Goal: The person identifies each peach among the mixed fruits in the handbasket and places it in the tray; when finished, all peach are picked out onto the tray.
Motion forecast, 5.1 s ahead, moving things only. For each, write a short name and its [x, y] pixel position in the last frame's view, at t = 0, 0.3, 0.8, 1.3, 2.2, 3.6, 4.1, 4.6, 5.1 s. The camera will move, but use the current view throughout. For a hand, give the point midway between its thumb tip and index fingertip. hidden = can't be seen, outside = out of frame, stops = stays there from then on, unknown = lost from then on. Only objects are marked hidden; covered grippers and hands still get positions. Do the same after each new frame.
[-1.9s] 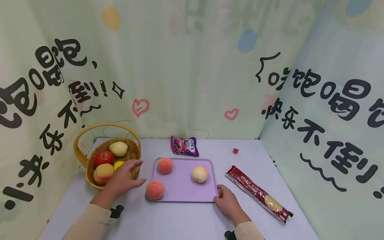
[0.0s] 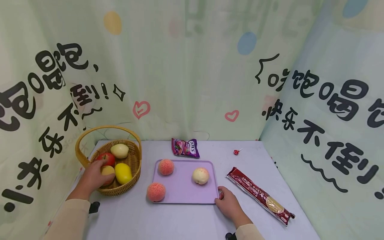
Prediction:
yellow peach with a pink blush: [106, 175] [107, 174] [105, 174] [106, 174] [105, 169] [122, 156] [137, 155] [156, 162] [167, 169]
left hand: [119, 166] [120, 168] [117, 169] [117, 171] [115, 166] [131, 153] [146, 154] [164, 161] [175, 168]

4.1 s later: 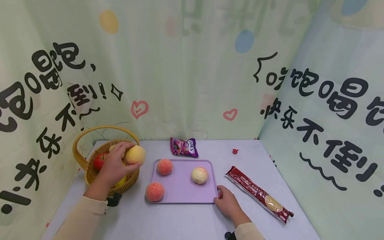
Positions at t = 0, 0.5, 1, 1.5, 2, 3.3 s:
yellow peach with a pink blush: [135, 155] [155, 162] [165, 169] [175, 178] [185, 186] [190, 190]
left hand: [145, 154] [162, 161] [173, 168] [183, 176] [192, 183] [198, 186]

